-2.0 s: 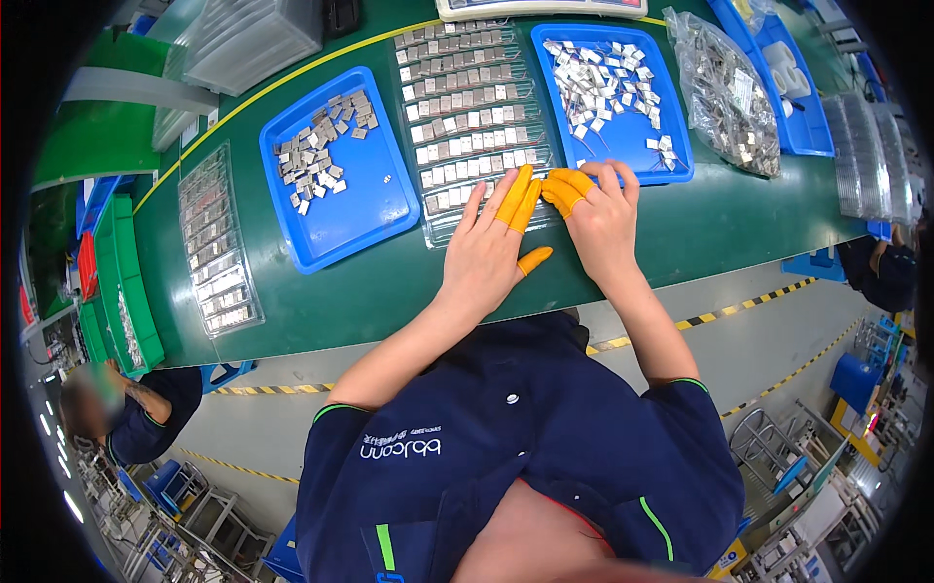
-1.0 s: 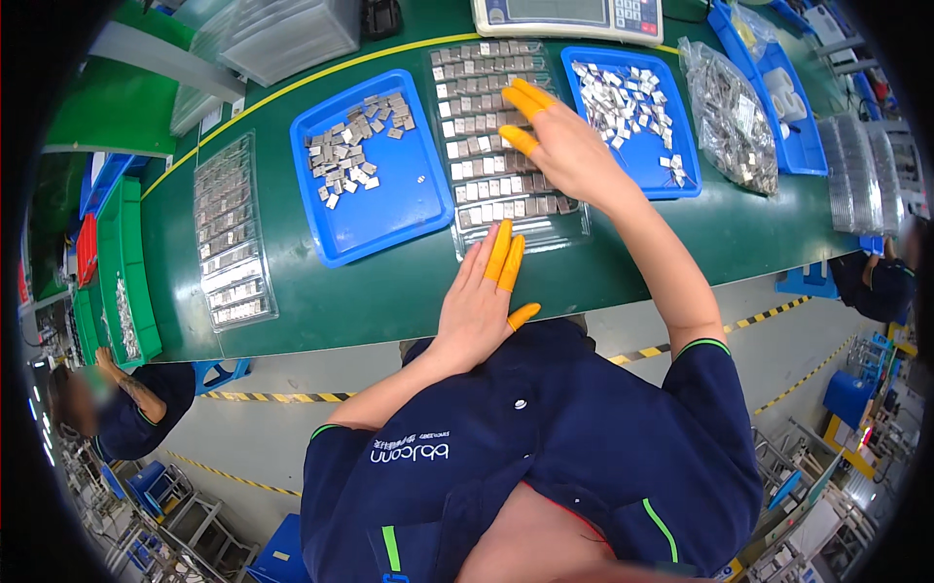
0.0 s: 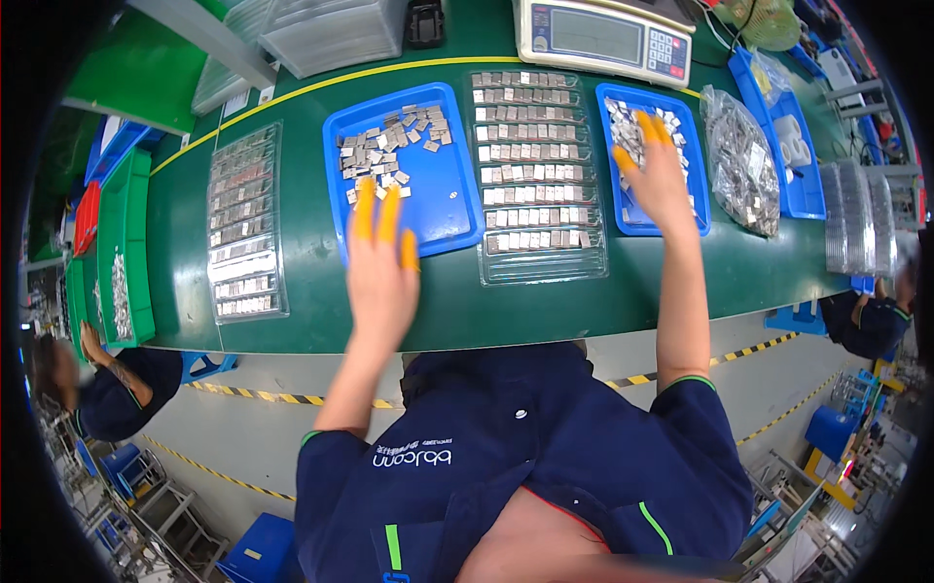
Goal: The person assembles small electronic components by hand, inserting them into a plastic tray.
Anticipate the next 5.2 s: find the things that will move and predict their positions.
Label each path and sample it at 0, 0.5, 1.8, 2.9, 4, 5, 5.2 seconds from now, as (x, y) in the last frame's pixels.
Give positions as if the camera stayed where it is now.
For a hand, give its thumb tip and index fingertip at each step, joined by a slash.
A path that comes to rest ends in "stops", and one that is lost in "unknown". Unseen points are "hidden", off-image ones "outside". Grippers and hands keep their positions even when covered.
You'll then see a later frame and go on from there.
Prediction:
small metal shell: hidden (381, 162) (379, 198) (384, 202) (472, 254) (506, 254) (504, 257)
white component with wire lead: hidden (649, 150) (665, 181) (655, 189) (489, 257) (515, 255) (514, 256)
left hand: (410, 238)/(401, 193) (373, 177)/(365, 168) (372, 214)/(374, 194) (392, 219)/(386, 200) (473, 271)/(472, 252) (491, 270)/(495, 246) (489, 273)/(489, 249)
right hand: (621, 145)/(639, 117) (654, 164)/(663, 154) (676, 188)/(674, 172) (665, 204)/(665, 189) (497, 269)/(496, 248) (528, 257)/(524, 239) (525, 268)/(527, 249)

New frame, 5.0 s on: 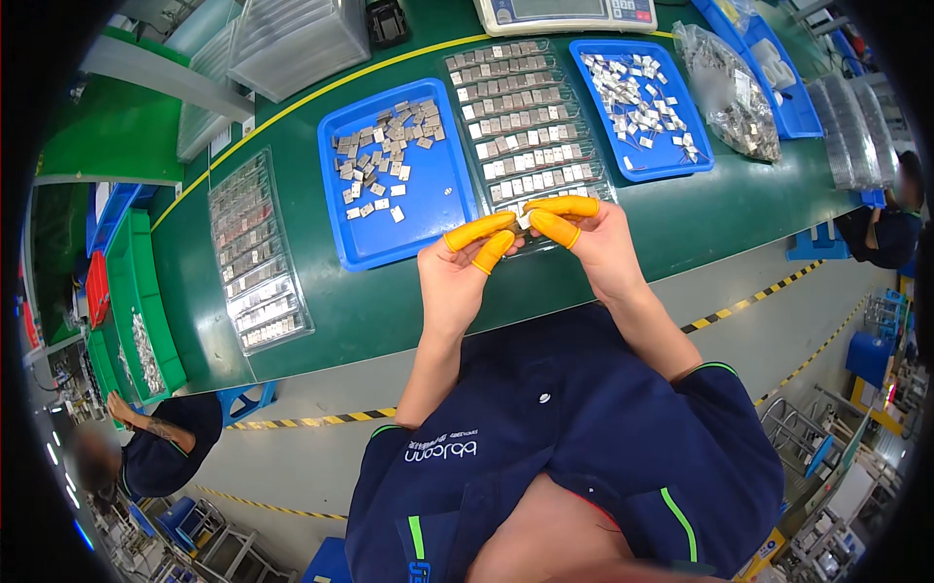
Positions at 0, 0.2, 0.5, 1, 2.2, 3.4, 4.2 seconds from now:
small metal shell: (517, 223) (515, 226) (539, 272) (522, 264) (507, 239) stops
white component with wire lead: (525, 220) (524, 221) (543, 272) hidden hidden hidden hidden
small metal shell: hidden hidden hidden hidden hidden (487, 199) (529, 215)
white component with wire lead: hidden hidden hidden hidden hidden (540, 182) (542, 212)
left hand: (505, 240)/(504, 216) (503, 243)/(498, 220) (515, 277)/(515, 259) (507, 276)/(506, 259) (412, 223)/(391, 212) (485, 217)/(472, 196) (520, 228)/(511, 205)
right hand: (538, 219)/(531, 203) (538, 231)/(536, 212) (547, 282)/(543, 260) (527, 270)/(526, 256) (624, 134)/(633, 122) (546, 198)/(545, 179) (556, 219)/(555, 205)

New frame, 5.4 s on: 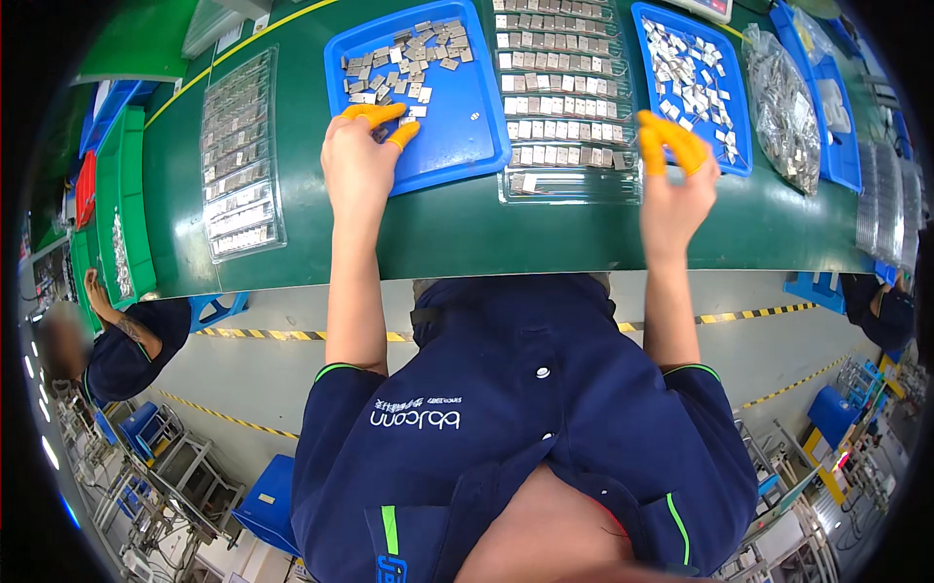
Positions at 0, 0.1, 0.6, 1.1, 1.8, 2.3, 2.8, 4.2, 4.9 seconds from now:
small metal shell: hidden hidden (398, 108) (447, 111) (531, 139) (541, 167) (550, 189) (544, 182) (544, 182)
white component with wire lead: hidden hidden hidden (709, 98) (555, 138) (564, 165) (561, 191) hidden hidden
left hand: (402, 128)/(385, 110) (410, 127)/(389, 109) (392, 124)/(382, 113) (441, 128)/(439, 105) (527, 159)/(527, 137) (533, 184)/(536, 168) (533, 191)/(540, 186) (411, 120)/(392, 117) (420, 115)/(408, 100)
right hand: (642, 142)/(651, 127) (687, 130)/(693, 118) (675, 124)/(686, 112) (704, 112)/(713, 101) (574, 152)/(574, 126) (582, 170)/(577, 151) (563, 190)/(556, 170) (693, 133)/(703, 122) (675, 107)/(685, 103)

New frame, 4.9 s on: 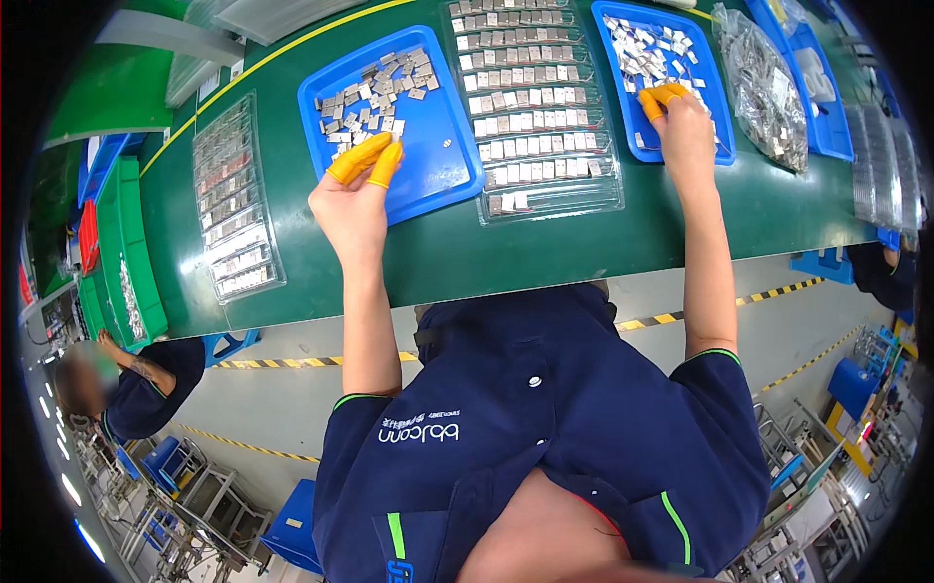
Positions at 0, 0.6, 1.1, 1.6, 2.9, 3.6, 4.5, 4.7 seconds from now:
small metal shell: (397, 130) (474, 181) (478, 187) (500, 204) (533, 198) stops
white component with wire lead: hidden (484, 178) (487, 184) (508, 209) hidden hidden hidden hidden
small metal shell: hidden hidden hidden hidden (374, 137) (413, 146) (528, 185) (535, 184)
left hand: (394, 151)/(381, 137) (467, 198)/(457, 172) (465, 202)/(457, 177) (488, 212)/(489, 195) (372, 152)/(343, 147) (397, 141)/(399, 134) (531, 197)/(522, 178) (532, 196)/(525, 176)
right hand: (647, 103)/(657, 97) (505, 178)/(509, 161) (504, 191)/(502, 175) (510, 206)/(503, 192) (588, 183)/(594, 173) (656, 115)/(669, 117) (563, 178)/(561, 154) (569, 183)/(568, 162)

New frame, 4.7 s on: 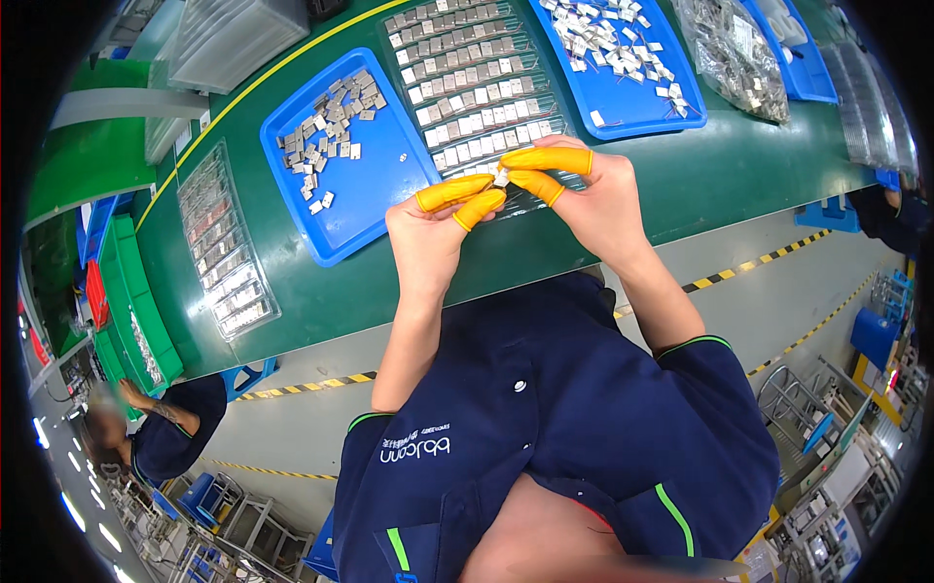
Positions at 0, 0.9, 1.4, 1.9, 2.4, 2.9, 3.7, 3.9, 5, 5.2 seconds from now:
small metal shell: (495, 184) (518, 189) (512, 195) (515, 225) (507, 196) stops
white component with wire lead: (502, 176) (528, 184) (521, 192) hidden hidden hidden hidden hidden hidden hidden
small metal shell: hidden hidden hidden hidden (327, 198) (328, 190) (395, 176) (442, 170) (501, 227) (527, 191)
white component with wire lead: hidden hidden hidden hidden hidden hidden (621, 53) (532, 126) (505, 230) hidden
left hand: (491, 197)/(483, 177) (508, 206)/(501, 182) (501, 206)/(500, 186) (504, 236)/(506, 215) (323, 215)/(311, 202) (326, 204)/(312, 198) (387, 185)/(379, 165) (434, 185)/(427, 160) (486, 238)/(484, 215) (393, 206)/(387, 187)
right hand: (525, 176)/(520, 155) (550, 188)/(545, 167) (539, 198)/(534, 172) (523, 237)/(517, 218) (536, 203)/(527, 193) (637, 91)/(640, 73) (615, 76)/(615, 60) (546, 130)/(539, 107) (509, 235)/(506, 216) (543, 200)/(543, 184)

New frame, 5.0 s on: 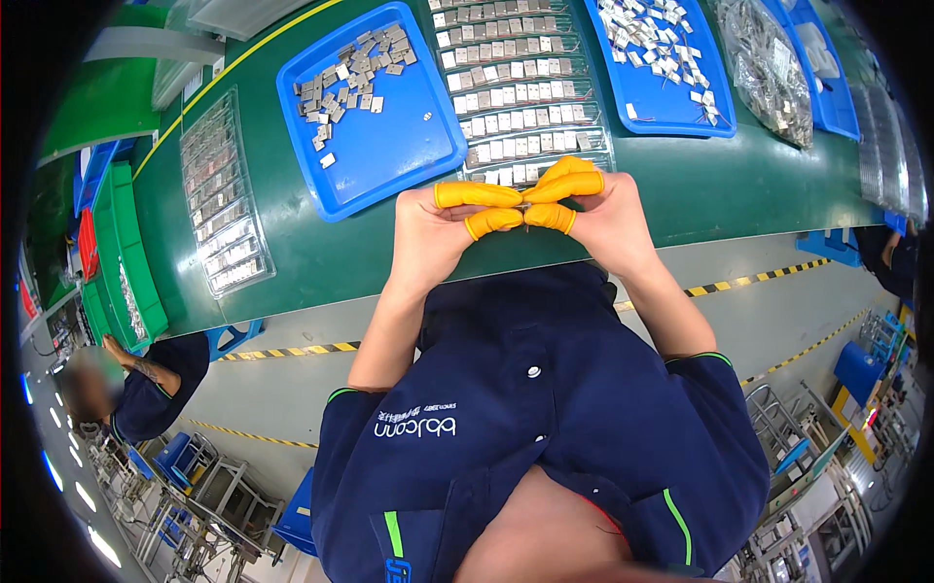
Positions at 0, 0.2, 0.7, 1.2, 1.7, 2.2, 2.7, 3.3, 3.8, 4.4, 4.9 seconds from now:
small metal shell: (522, 206) (552, 173) stops
small metal shell: (327, 160) (327, 160) (327, 160) (352, 151) (404, 142) (509, 152) (507, 149) (527, 201) (560, 171) stops
white component with wire lead: hidden hidden hidden hidden hidden (666, 73) (523, 150) (535, 204) hidden hidden hidden
left hand: (507, 214)/(508, 191) (413, 170)/(409, 149) (329, 176)/(308, 172) (346, 164)/(333, 156) (395, 155)/(389, 133) (490, 158)/(490, 138) (495, 168)/(492, 144) (510, 205)/(514, 184) (351, 134)/(332, 118) (340, 138)/(318, 125) (325, 144)/(313, 140)
right hand: (531, 214)/(530, 195) (567, 185)/(570, 168) (585, 169)/(582, 153) (664, 93)/(672, 77) (656, 75)/(654, 63) (674, 90)/(685, 91) (547, 160)/(545, 141) (536, 208)/(528, 187) (578, 184)/(582, 171) (637, 137)/(642, 125) (687, 95)/(690, 83)

